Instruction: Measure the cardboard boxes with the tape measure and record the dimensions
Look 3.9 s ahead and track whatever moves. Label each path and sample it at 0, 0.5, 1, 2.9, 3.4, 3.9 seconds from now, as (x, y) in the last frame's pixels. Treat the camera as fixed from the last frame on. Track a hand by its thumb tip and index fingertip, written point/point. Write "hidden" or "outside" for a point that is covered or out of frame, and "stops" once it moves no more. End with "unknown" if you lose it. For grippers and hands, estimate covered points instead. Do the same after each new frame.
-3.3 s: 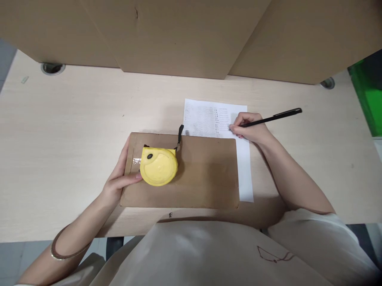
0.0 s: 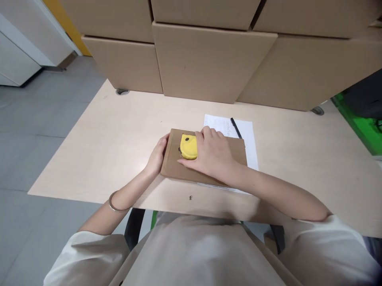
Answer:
small brown cardboard box: (203, 159) (204, 159) (190, 141) (206, 160) (206, 159) (174, 153)
yellow tape measure: (190, 147) (220, 133) (271, 109) (238, 103) (219, 99) (232, 94)
left hand: (166, 136)/(173, 134) (169, 141)/(170, 136) (139, 139)/(141, 128) (200, 125)/(199, 98) (203, 124)/(192, 96) (167, 116)/(159, 102)

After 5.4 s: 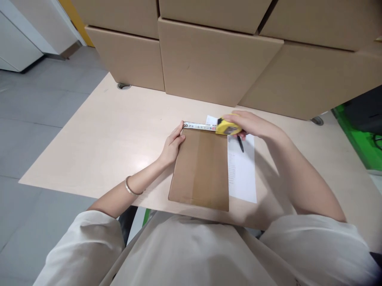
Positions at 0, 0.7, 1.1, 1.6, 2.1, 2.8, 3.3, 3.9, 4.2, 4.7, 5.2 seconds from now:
small brown cardboard box: (201, 168) (201, 167) (201, 168) (202, 165) (204, 144) (202, 157) (207, 161) stops
yellow tape measure: (228, 126) (241, 131) (215, 123) (211, 108) (252, 108) (266, 177) (265, 166) (263, 154) (263, 147) (264, 148) (215, 131)
left hand: (184, 136)/(185, 120) (184, 136)/(185, 121) (184, 135)/(185, 121) (182, 149)/(178, 125) (165, 159)/(154, 133) (175, 146)/(177, 126) (177, 146)/(177, 127) (177, 146)/(176, 122) (176, 146)/(175, 122) (176, 146)/(174, 122) (177, 145)/(171, 121)
right hand: (217, 118)/(228, 126) (230, 121)/(238, 130) (201, 114)/(213, 124) (201, 94)/(207, 110) (258, 90)/(253, 102) (270, 163)/(262, 170) unknown

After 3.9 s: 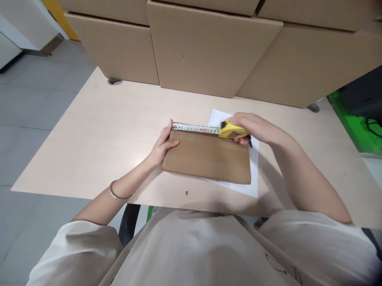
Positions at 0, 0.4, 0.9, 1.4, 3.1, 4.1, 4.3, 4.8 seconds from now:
small brown cardboard box: (208, 155) (205, 154) (205, 154) (205, 154) (212, 163) stops
yellow tape measure: (264, 144) (263, 138) (264, 138) (216, 124) (214, 151) stops
black pen: (247, 133) (247, 133) (247, 133) hidden hidden (263, 122) stops
left hand: (176, 142)/(174, 118) (175, 141)/(172, 117) (175, 141)/(171, 117) (176, 140)/(168, 116) (183, 152)/(177, 125) stops

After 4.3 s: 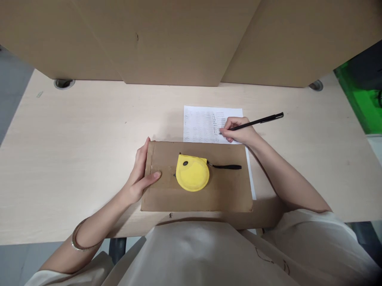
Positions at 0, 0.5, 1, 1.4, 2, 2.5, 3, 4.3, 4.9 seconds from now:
black pen: (254, 122) (255, 123) (254, 123) (255, 123) (257, 123) (258, 123) (260, 122) stops
right hand: (214, 133)/(228, 133) (215, 133)/(229, 133) (216, 133)/(230, 133) (216, 133)/(230, 133) (215, 132)/(231, 133) (217, 132)/(232, 133) (218, 132)/(234, 133) (220, 130)/(236, 131) (220, 131)/(237, 131)

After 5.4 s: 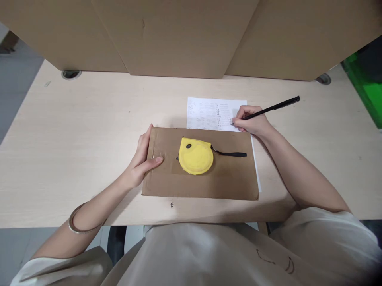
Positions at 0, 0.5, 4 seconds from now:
black pen: (268, 110) (268, 109) (235, 120)
left hand: (160, 157)/(154, 123) (160, 157)/(154, 123) (188, 126)/(178, 78)

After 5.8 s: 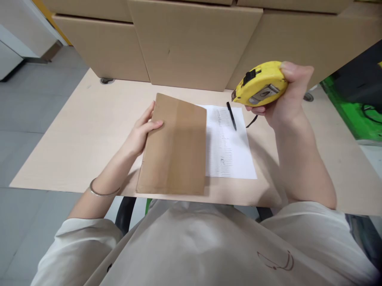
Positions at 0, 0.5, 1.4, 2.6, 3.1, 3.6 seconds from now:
small brown cardboard box: hidden (199, 155) (199, 156) (200, 158) (200, 155) (188, 131)
yellow tape measure: (261, 85) (197, 108) (206, 112) (190, 111) (206, 97) (250, 100)
right hand: (272, 63)/(250, 84) (185, 91)/(197, 105) (196, 101)/(207, 111) (175, 105)/(194, 110) (195, 91)/(204, 101) (245, 91)/(239, 107)

